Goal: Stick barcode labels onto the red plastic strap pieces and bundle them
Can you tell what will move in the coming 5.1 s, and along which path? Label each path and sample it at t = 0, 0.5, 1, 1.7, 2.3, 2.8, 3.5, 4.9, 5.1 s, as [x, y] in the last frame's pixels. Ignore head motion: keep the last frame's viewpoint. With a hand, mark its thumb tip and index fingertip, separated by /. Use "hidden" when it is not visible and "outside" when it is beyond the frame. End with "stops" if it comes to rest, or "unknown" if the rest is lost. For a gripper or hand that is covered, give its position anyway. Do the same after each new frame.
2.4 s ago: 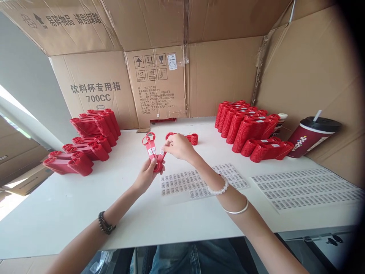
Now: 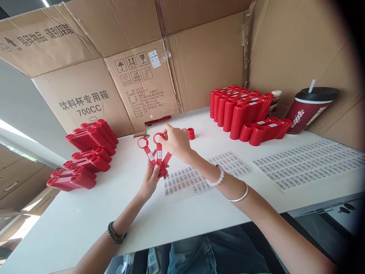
fanned bunch of red plastic straps: [157, 160] [162, 162] [172, 164] [172, 164] [167, 161] stops
single red plastic strap: [159, 152] [178, 136] hidden hidden hidden hidden hidden hidden hidden
small barcode label: hidden hidden hidden hidden [199, 187] [201, 189] [205, 193] [173, 161] [173, 161]
small barcode label: hidden hidden hidden hidden hidden [195, 160] [191, 145] [172, 126] [172, 125]
left hand: [158, 164]/[160, 155] [162, 164]/[165, 166] [173, 166]/[173, 170] [173, 166]/[174, 170] [164, 162]/[168, 164] [164, 162]/[168, 164] [165, 161]/[168, 166] [166, 164]/[170, 168] [165, 164]/[168, 168]
right hand: [162, 136]/[163, 137] [171, 138]/[166, 139] [195, 186]/[196, 188] [201, 185]/[185, 173] [204, 185]/[195, 157] [206, 187]/[195, 163] [203, 193]/[192, 147] [176, 158]/[173, 125] [176, 157]/[171, 126]

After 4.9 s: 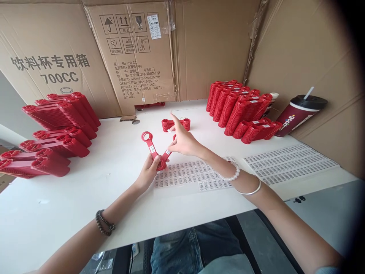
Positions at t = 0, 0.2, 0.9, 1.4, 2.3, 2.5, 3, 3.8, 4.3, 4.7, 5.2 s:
small barcode label: [171, 112] [171, 111] [170, 95] [170, 100] [168, 150] [170, 151] [169, 151] [165, 148] [162, 146] [158, 146] [157, 145]
left hand: [159, 155]/[163, 159] [159, 155]/[161, 159] [157, 156]/[159, 152] [160, 159]/[163, 159] [164, 161]/[167, 163] [165, 161]/[167, 163] [164, 161]/[167, 162] [165, 160]/[167, 163] [158, 155]/[162, 157] [154, 153]/[160, 155] [155, 154]/[160, 155]
right hand: [171, 149]/[172, 111] [172, 147]/[169, 113] [176, 130]/[169, 101] [169, 129]/[170, 106] [172, 148]/[169, 132] [172, 150]/[170, 133] [170, 149]/[170, 134] [177, 145]/[168, 121] [168, 139]/[170, 139] [168, 145]/[168, 146] [167, 146]/[168, 147]

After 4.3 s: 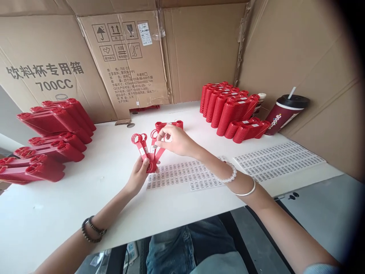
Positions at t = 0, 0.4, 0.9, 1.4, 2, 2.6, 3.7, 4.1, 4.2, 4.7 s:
fanned bunch of red plastic straps: [148, 153] [145, 153] [145, 152] [143, 152] [148, 154] [141, 151] [157, 159] stops
small barcode label: [153, 149] [149, 149] [148, 148] [146, 147] [151, 150] [145, 147] [160, 156] stops
small barcode label: hidden hidden hidden hidden hidden hidden [192, 186] [189, 186] [189, 185] [192, 169]
left hand: [149, 158]/[154, 160] [145, 157]/[152, 158] [146, 157]/[151, 158] [142, 157]/[148, 158] [146, 159]/[153, 162] [139, 156]/[147, 157] [156, 160]/[159, 165] stops
right hand: [156, 143]/[159, 142] [157, 148]/[158, 149] [158, 149]/[159, 150] [161, 142]/[162, 128] [155, 133]/[152, 131] [151, 146]/[160, 128] [192, 188]/[194, 188] [190, 182]/[193, 184] [191, 180]/[193, 184] [190, 168]/[190, 169]

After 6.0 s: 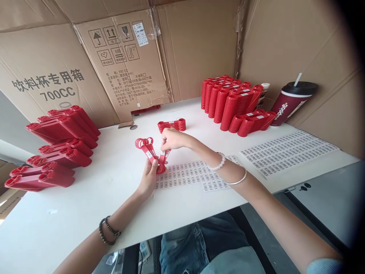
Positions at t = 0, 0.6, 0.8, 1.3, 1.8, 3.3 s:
fanned bunch of red plastic straps: [156, 156] [155, 156] [155, 156] [152, 156] [150, 153] [167, 149]
small barcode label: [157, 144] [162, 156] [162, 156] [160, 157] [156, 152] hidden
left hand: [156, 159]/[160, 158] [156, 158]/[160, 157] [156, 159]/[160, 158] [154, 160]/[157, 160] [152, 160]/[155, 158] [175, 153]/[170, 150]

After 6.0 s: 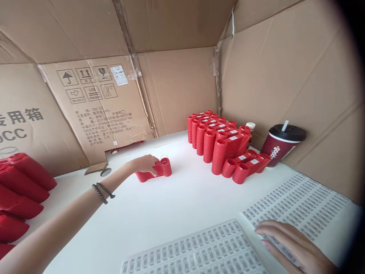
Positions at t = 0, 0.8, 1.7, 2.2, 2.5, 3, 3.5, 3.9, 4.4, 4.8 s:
left hand: [156, 174]/[155, 170] [159, 163]/[159, 161] [160, 166]/[160, 162] [149, 172]/[151, 162] [140, 172]/[142, 166] stops
right hand: [266, 244]/[257, 233] outside/[281, 271] outside/[275, 267] [181, 171]/[181, 173] [164, 169]/[161, 162] stops

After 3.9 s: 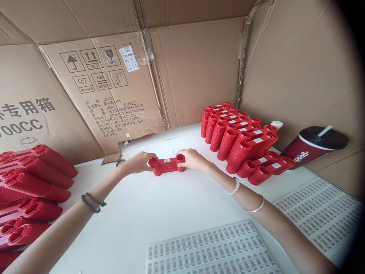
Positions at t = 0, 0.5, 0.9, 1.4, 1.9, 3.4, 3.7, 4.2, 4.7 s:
thin rubber band: [177, 151] [177, 151] [177, 151] hidden hidden [156, 139] [162, 141] [182, 151] [179, 159]
left hand: [156, 168]/[158, 163] [156, 168]/[157, 163] [155, 168]/[157, 163] [156, 169]/[158, 163] [154, 150]/[155, 143] [146, 132]/[145, 130] [154, 133]/[153, 132] [175, 169]/[174, 151] [174, 172]/[171, 156]
right hand: [181, 165]/[178, 161] [181, 165]/[179, 160] [180, 165]/[178, 161] [176, 162]/[175, 152] [173, 150]/[175, 148] [163, 142]/[164, 141] [168, 146]/[170, 144] [184, 162]/[185, 157] [183, 170]/[184, 162]

